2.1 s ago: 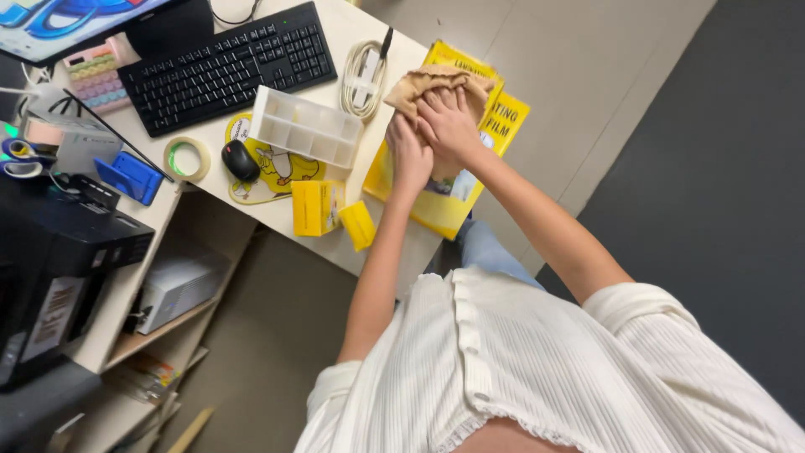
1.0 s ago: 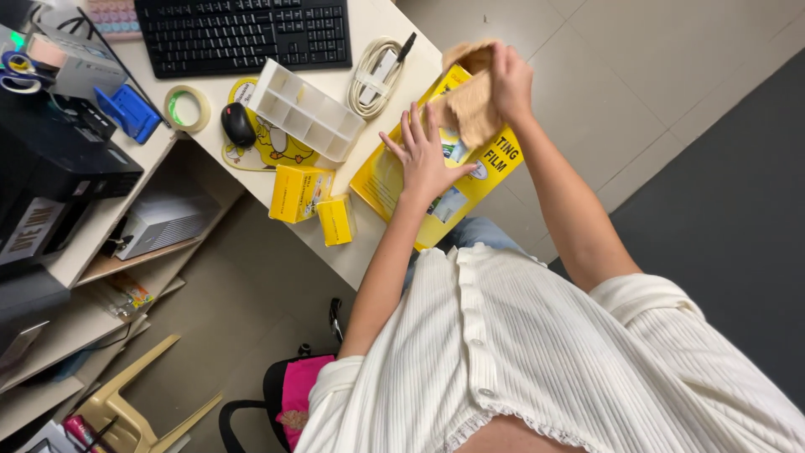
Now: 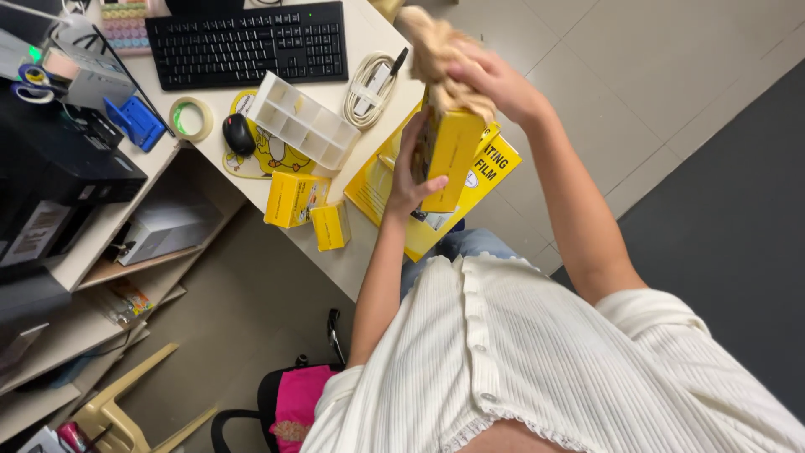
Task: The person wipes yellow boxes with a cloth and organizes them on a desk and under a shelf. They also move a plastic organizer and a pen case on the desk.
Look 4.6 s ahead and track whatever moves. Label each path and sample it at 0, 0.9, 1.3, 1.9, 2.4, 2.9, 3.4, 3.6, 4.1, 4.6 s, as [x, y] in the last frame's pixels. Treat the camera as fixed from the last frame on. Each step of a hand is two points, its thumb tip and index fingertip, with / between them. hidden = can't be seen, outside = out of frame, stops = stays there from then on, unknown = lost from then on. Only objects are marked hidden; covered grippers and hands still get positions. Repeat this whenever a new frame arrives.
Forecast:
tan cloth: [440, 60] [391, 62] [414, 110] [401, 147] [424, 129] [425, 156] stops
yellow laminating film box marked 30: [449, 151] [399, 145] [354, 128] [337, 133] [350, 171] [302, 226] [206, 292] [192, 325] [147, 381] [100, 371]
left hand: [446, 181]/[425, 113] [378, 156]/[401, 134] [331, 167]/[351, 128] [370, 170]/[314, 140] [352, 196]/[326, 159] [325, 253]/[281, 219] [199, 326]/[174, 302] [168, 337]/[180, 317] [132, 393]/[142, 379] [85, 384]/[96, 374]
right hand: [451, 69]/[436, 62] [381, 124]/[381, 74] [412, 131]/[409, 114] [405, 173]/[397, 155] [424, 147]/[420, 119] [312, 278]/[307, 206] [213, 288]/[215, 263] [180, 319]/[181, 305] [122, 375]/[129, 362] [64, 368]/[85, 356]

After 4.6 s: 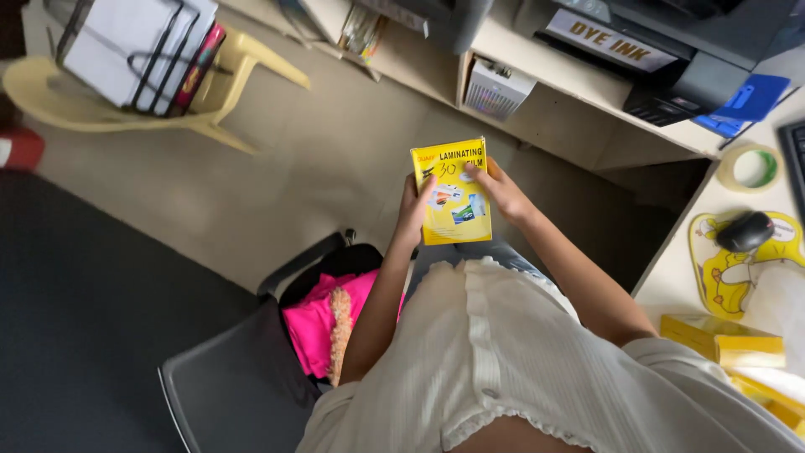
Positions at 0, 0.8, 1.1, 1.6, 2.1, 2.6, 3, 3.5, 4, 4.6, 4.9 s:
tan cloth: outside outside outside outside outside outside outside outside outside outside [799, 452]
yellow laminating film box marked 30: [453, 191] [570, 278] [602, 300] [597, 288] [599, 286] [630, 271] [706, 273] [705, 297] [756, 331] stops
small yellow box: [727, 342] [727, 342] [727, 342] [727, 342] [724, 342] [710, 341] [709, 339] [713, 343] [740, 359] stops
tiny yellow box: [696, 384] [696, 384] [704, 380] [702, 385] [715, 400] stops
left hand: [431, 178]/[429, 172] [623, 272]/[616, 265] [666, 305]/[657, 296] [661, 297]/[652, 285] [661, 298]/[647, 283] [686, 294]/[674, 268] [732, 317]/[740, 283] [707, 337]/[753, 308] [789, 415]/outside outside outside
right hand: [469, 168]/[464, 166] [645, 311]/[641, 299] [715, 390]/[764, 409] [691, 403]/[755, 398] [734, 383]/[775, 354] [739, 361]/[735, 347] [720, 366]/[741, 347] [714, 369]/[752, 354] [758, 406]/[796, 410] outside outside

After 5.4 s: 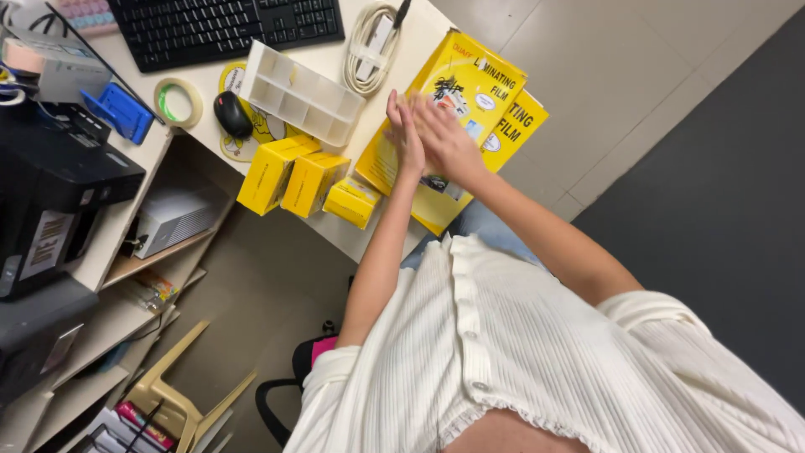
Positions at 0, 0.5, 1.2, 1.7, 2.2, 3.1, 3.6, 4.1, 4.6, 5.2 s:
tan cloth: [430, 126] [443, 106] [455, 149] [502, 84] [493, 96] [414, 132] [401, 171] [373, 159] [432, 97] [461, 80]
larger yellow laminating film box marked 25: [468, 101] [468, 101] [468, 101] [455, 110] [452, 122] [421, 156] [405, 174] [405, 190] [411, 174] [413, 138]
left hand: [400, 110]/[393, 92] [412, 117]/[400, 97] [424, 114]/[408, 96] [428, 76]/[425, 85] [423, 76]/[422, 87] [415, 137]/[353, 130] [363, 171]/[354, 150] [409, 179]/[368, 159] [402, 202]/[354, 165] [373, 168]/[374, 143]
right hand: [425, 148]/[417, 120] [446, 115]/[440, 87] [459, 160]/[444, 136] [506, 63]/[525, 46] [484, 102]/[506, 74] [421, 123]/[407, 107] [410, 185]/[404, 164] [385, 164]/[376, 152] [447, 95]/[431, 105] [493, 115]/[487, 112]

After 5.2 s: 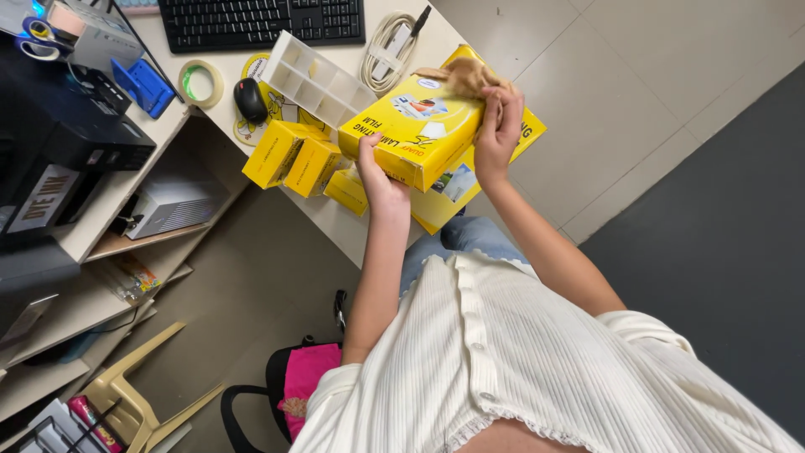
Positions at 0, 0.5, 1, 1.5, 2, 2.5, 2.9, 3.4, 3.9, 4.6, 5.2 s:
tan cloth: [465, 78] [463, 89] [438, 127] [466, 98] [451, 123] [447, 133] [447, 133] [447, 133] [447, 133] [447, 133] hidden
yellow laminating film box marked 30: [277, 152] [277, 152] [277, 152] [277, 152] [277, 152] [277, 152] [277, 152] [260, 166] [194, 222] [99, 369] [98, 370]
larger yellow laminating film box marked 25: [415, 126] [405, 143] [386, 147] [388, 151] [338, 201] [232, 280] [182, 273] [223, 224] [152, 247] [57, 352] [64, 351]
left hand: [375, 135]/[378, 119] [368, 153]/[360, 133] [365, 150]/[374, 132] [356, 169]/[341, 152] [308, 231]/[293, 199] [216, 290]/[229, 257] [193, 261]/[209, 231] [287, 165]/[252, 147] [208, 224]/[191, 223] [97, 375]/[103, 379] [96, 376]/[109, 381]
right hand: [491, 98]/[486, 95] [480, 84]/[479, 73] [439, 164]/[437, 140] [470, 103]/[462, 97] [426, 139]/[409, 126] [282, 281]/[258, 262] [258, 279]/[244, 257] [272, 227]/[285, 199] [207, 247]/[212, 219] [98, 336]/[101, 320] [88, 335]/[86, 318]

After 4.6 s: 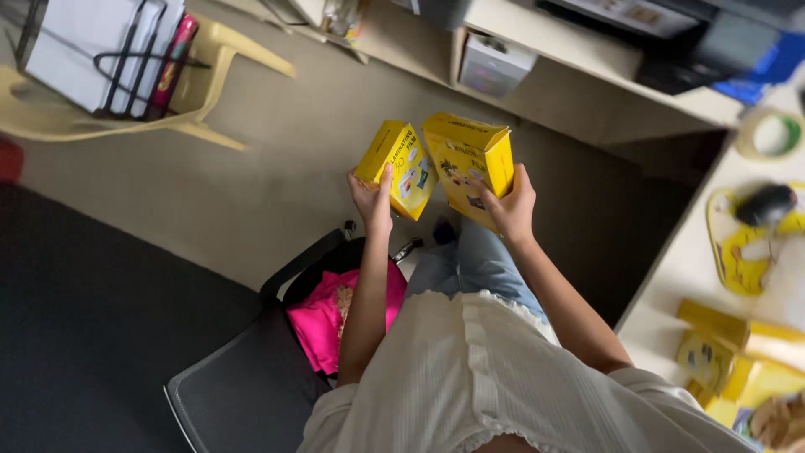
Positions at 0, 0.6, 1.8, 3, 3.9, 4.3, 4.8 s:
yellow laminating film box marked 30: [399, 169] [323, 108] [321, 77] [342, 65] [364, 61] [362, 53] [363, 49]
larger yellow laminating film box marked 25: [469, 164] [357, 78] [354, 69] [369, 31] [365, 32] [360, 30] [357, 28]
left hand: [388, 168]/[368, 163] [316, 110]/[304, 120] [319, 78]/[314, 75] [339, 67]/[332, 62] [361, 61]/[355, 52] [364, 62]/[354, 48] [369, 59]/[352, 44]
right hand: [478, 182]/[499, 178] [377, 88]/[393, 74] [370, 69]/[369, 57] [377, 42]/[385, 15] [387, 43]/[393, 23] [387, 41]/[393, 24] [377, 56]/[384, 22]

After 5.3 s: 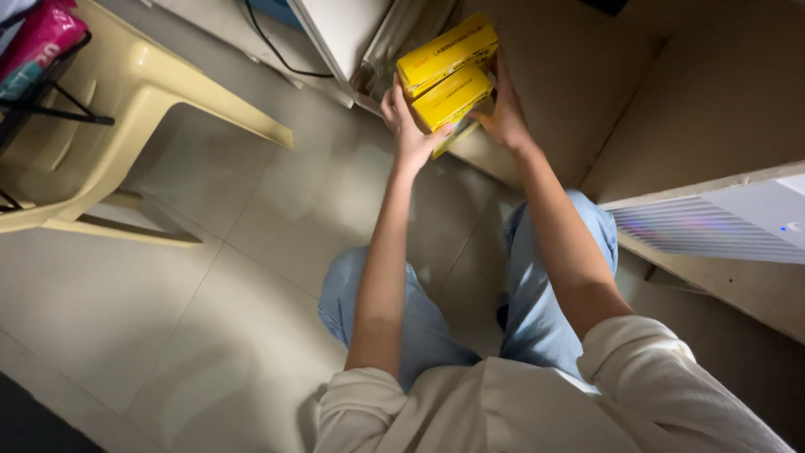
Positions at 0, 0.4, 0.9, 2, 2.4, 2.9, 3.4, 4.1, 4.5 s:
yellow laminating film box marked 30: [452, 103] [459, 97] [457, 98] [484, 112] [507, 132] [518, 130] [554, 125] [554, 118] [563, 111]
larger yellow laminating film box marked 25: [447, 57] [451, 56] [437, 59] [481, 64] [526, 90] [548, 97] [593, 109] [596, 100] [606, 106]
left hand: [451, 126]/[394, 79] [457, 117]/[400, 76] [472, 126]/[401, 93] [483, 132]/[436, 83] [490, 152]/[462, 87] [496, 141]/[505, 78] [530, 125]/[554, 72] [528, 126]/[546, 70] [555, 93]/[566, 77]
right hand: [464, 115]/[500, 48] [471, 117]/[503, 60] [438, 151]/[480, 87] [455, 148]/[510, 110] [497, 145]/[569, 113] [514, 152]/[578, 122] [550, 155]/[608, 151] [552, 149]/[616, 146] [551, 146]/[603, 152]

